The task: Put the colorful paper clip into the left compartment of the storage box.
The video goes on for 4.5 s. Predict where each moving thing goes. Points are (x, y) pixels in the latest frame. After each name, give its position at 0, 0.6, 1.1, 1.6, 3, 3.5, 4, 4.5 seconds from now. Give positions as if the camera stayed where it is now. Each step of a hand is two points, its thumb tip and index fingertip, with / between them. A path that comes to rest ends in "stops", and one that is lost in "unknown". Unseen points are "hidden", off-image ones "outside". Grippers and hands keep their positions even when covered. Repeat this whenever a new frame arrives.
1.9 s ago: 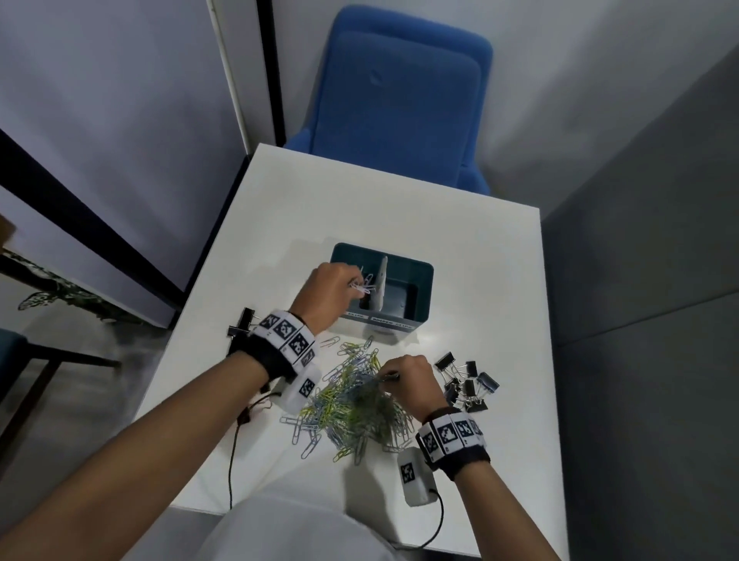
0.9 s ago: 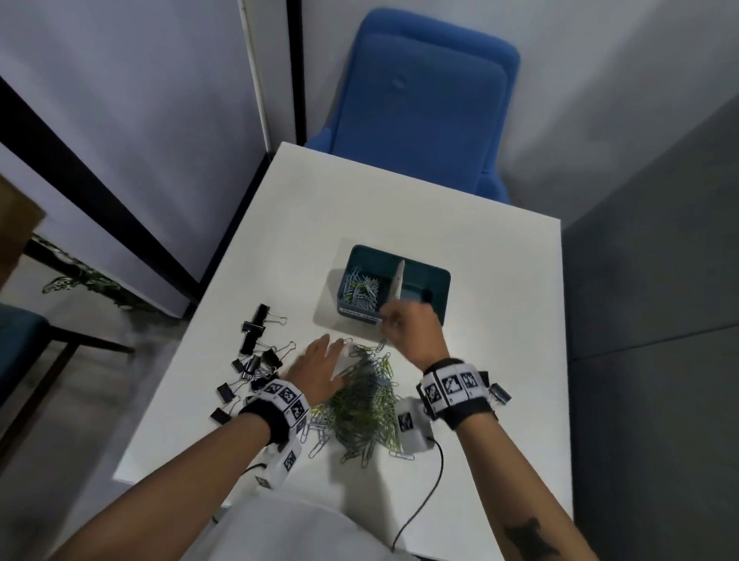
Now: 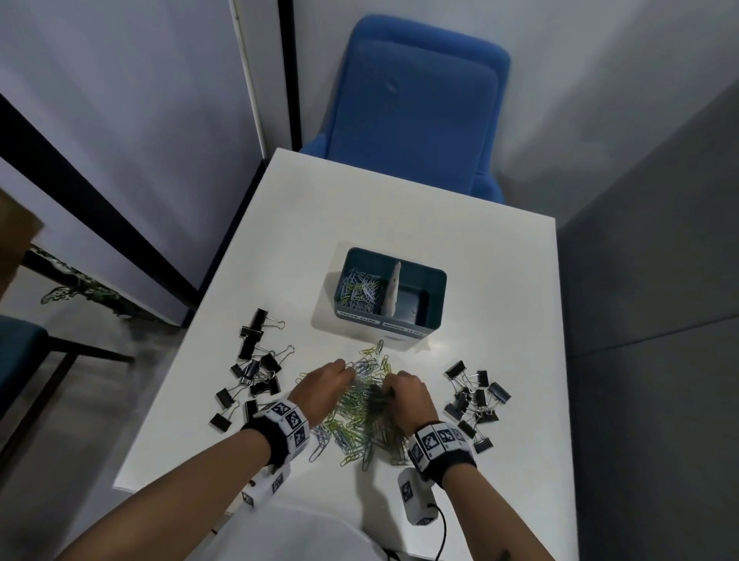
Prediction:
small bunch of paper clips: hidden (403, 373) (376, 275) hidden hidden hidden hidden hidden
small bunch of paper clips: hidden hidden hidden hidden (408, 378) (379, 281) hidden hidden
left hand: (335, 397)/(347, 390) (373, 283)/(374, 279) (326, 337)/(336, 336) (314, 454)/(304, 384) (372, 281)/(372, 280) (334, 364)/(344, 356) (336, 429)/(343, 381) (324, 402)/(337, 396)
right hand: (398, 397)/(385, 397) (417, 380)/(411, 388) (392, 271)/(385, 271) (393, 435)/(408, 388) (415, 381)/(415, 385) (381, 287)/(385, 272) (381, 414)/(384, 374) (382, 400)/(374, 392)

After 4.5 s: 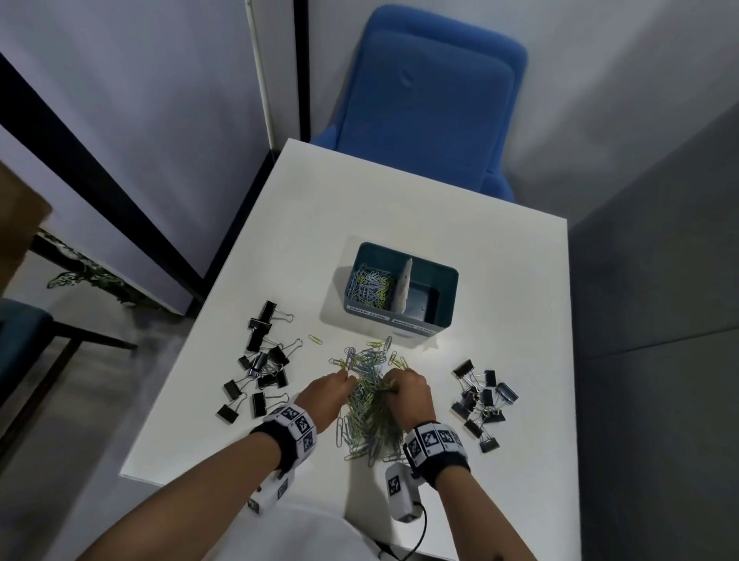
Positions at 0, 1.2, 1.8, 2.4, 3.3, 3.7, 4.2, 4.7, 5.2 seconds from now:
small bunch of paper clips: (385, 389) (395, 300) hidden hidden hidden hidden hidden hidden hidden
small bunch of paper clips: hidden hidden hidden (391, 404) (390, 288) hidden hidden hidden hidden
left hand: (332, 396)/(345, 391) (351, 394)/(340, 352) (342, 395)/(348, 387) (347, 366)/(348, 367) (345, 382)/(342, 361) (365, 417)/(376, 362) (341, 387)/(344, 389) (373, 326)/(376, 327) (351, 308)/(359, 311)
right hand: (390, 396)/(382, 388) (393, 308)/(397, 291) (384, 421)/(385, 400) (402, 409)/(393, 410) (390, 293)/(391, 289) (386, 413)/(397, 368) (398, 404)/(389, 396) (404, 392)/(398, 399) (409, 310)/(399, 316)

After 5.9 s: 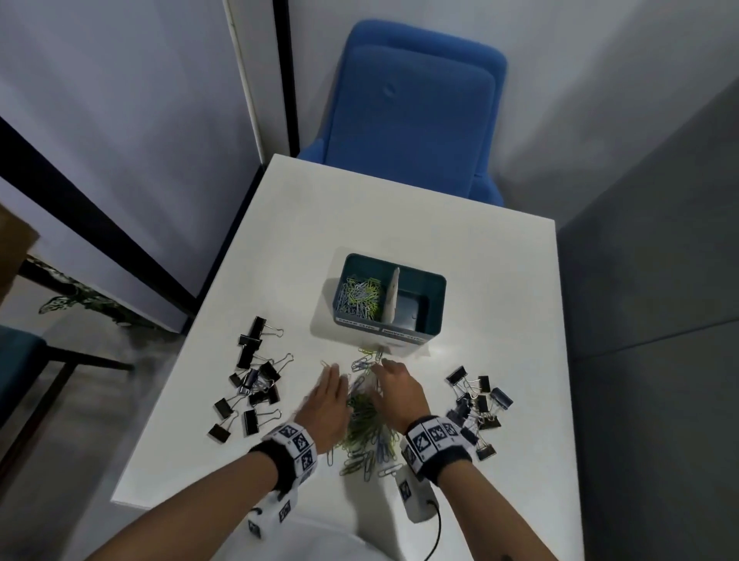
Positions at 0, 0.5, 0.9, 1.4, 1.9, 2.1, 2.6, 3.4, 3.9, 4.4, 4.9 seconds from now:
pile of colorful paper clips: (364, 416) (349, 425) (365, 422) (360, 415) (364, 406) (363, 408) (360, 414) (365, 411) (361, 414) (355, 418) (355, 418)
small bunch of paper clips: hidden hidden hidden hidden hidden (341, 403) (361, 316) hidden hidden hidden hidden
small bunch of paper clips: hidden hidden hidden hidden hidden hidden hidden hidden hidden (355, 370) (368, 292)
left hand: (349, 405)/(337, 383) (321, 434)/(315, 401) (330, 462)/(340, 408) (328, 450)/(315, 398) (329, 436)/(341, 408) (329, 415)/(335, 411) (362, 321)/(366, 325) (351, 431)/(354, 383) (338, 409)/(343, 406) (352, 371)/(356, 371) (373, 272)/(370, 261)
right hand: (372, 389)/(370, 370) (346, 408)/(352, 376) (396, 476)/(415, 416) (382, 450)/(405, 394) (386, 430)/(384, 412) (394, 426)/(389, 422) (405, 413)/(398, 423) (366, 365)/(368, 341) (381, 430)/(375, 404) (395, 415)/(392, 424) (392, 343)/(391, 349)

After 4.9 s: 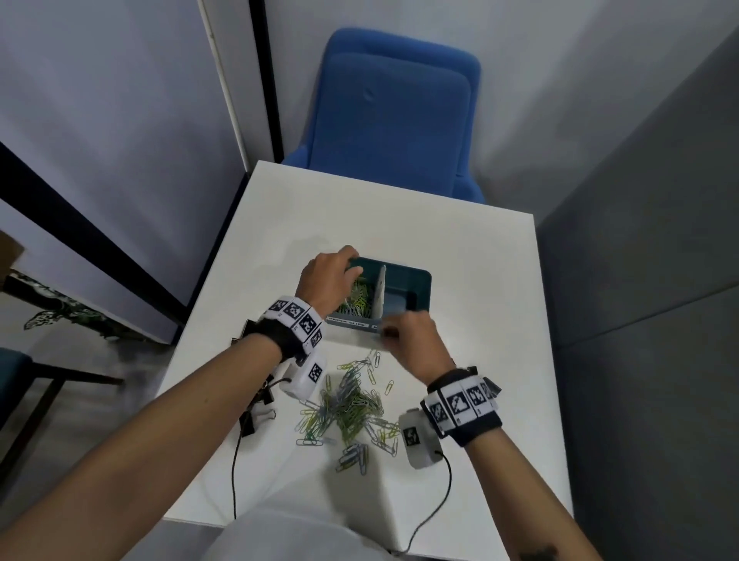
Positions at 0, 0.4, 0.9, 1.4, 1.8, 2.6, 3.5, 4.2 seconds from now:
small bunch of paper clips: hidden hidden hidden hidden (379, 411) (366, 297) hidden hidden
left hand: (359, 269)/(356, 259) (324, 372)/(332, 351) (318, 430)/(325, 380) (328, 402)/(331, 399) (347, 341)/(349, 343) (339, 385)/(332, 362) (333, 417)/(338, 409) (362, 286)/(363, 282)
right hand: (380, 336)/(380, 342) (358, 295)/(363, 272) (367, 430)/(368, 383) (382, 417)/(373, 409) (385, 414)/(378, 415) (362, 306)/(368, 288) (370, 425)/(371, 401) (383, 406)/(381, 412)

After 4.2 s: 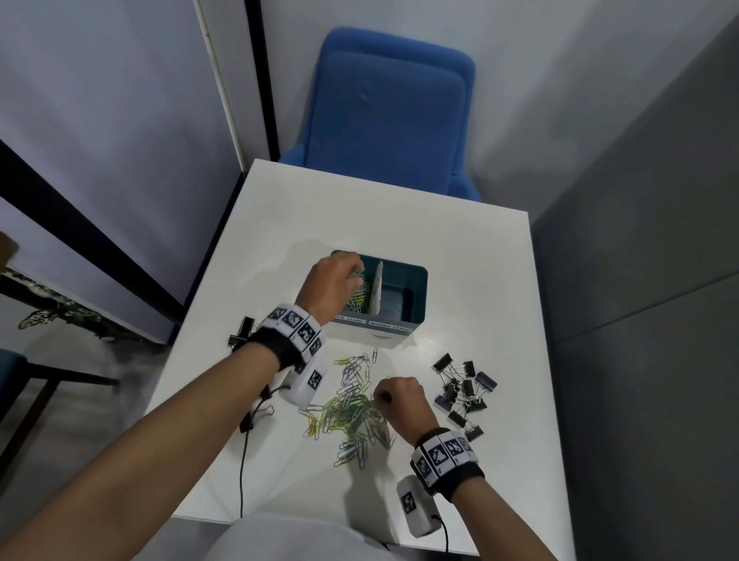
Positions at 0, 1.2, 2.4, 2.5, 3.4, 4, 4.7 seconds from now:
small bunch of paper clips: hidden hidden hidden hidden (376, 399) (361, 280) hidden
left hand: (359, 281)/(360, 277) (319, 406)/(327, 397) (330, 446)/(339, 396) (327, 434)/(340, 400) (357, 319)/(360, 321) (327, 332)/(334, 329) (310, 429)/(315, 416)
right hand: (380, 401)/(378, 407) (351, 403)/(348, 380) (353, 425)/(358, 390) (345, 420)/(353, 392) (386, 402)/(374, 400) (364, 282)/(359, 280) (395, 428)/(390, 422)

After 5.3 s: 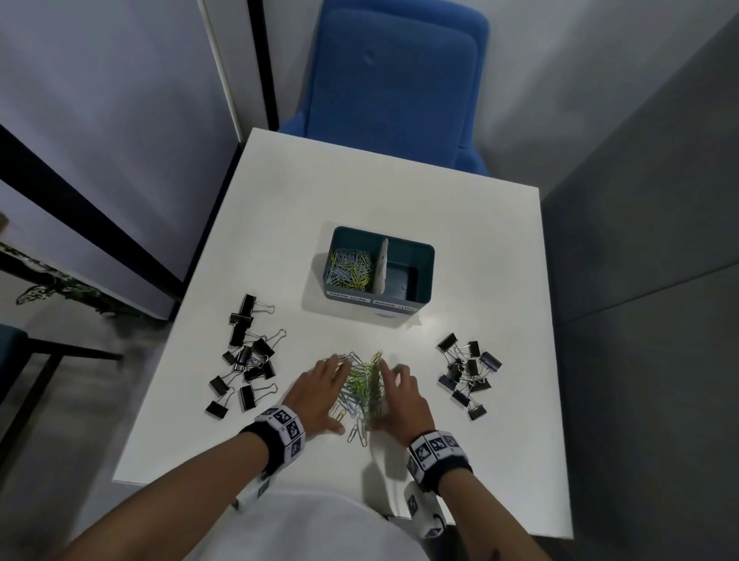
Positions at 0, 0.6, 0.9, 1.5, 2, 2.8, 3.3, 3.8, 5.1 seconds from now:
small bunch of paper clips: hidden (344, 373) (346, 347) hidden hidden hidden hidden hidden hidden
small bunch of paper clips: hidden (379, 386) (382, 395) (359, 265) hidden hidden hidden hidden hidden
left hand: (344, 430)/(348, 359) (326, 392)/(333, 387) (341, 351)/(342, 350) (339, 288)/(343, 291) (322, 425)/(325, 374) (341, 400)/(344, 382) (339, 361)/(338, 364) (363, 252)/(356, 238) (327, 414)/(335, 384)
right hand: (368, 428)/(381, 363) (380, 396)/(381, 397) (390, 399)/(386, 406) (374, 273)/(363, 275) (388, 420)/(389, 382) (370, 395)/(372, 392) (387, 395)/(377, 399) (385, 324)/(378, 327) (365, 425)/(360, 389)

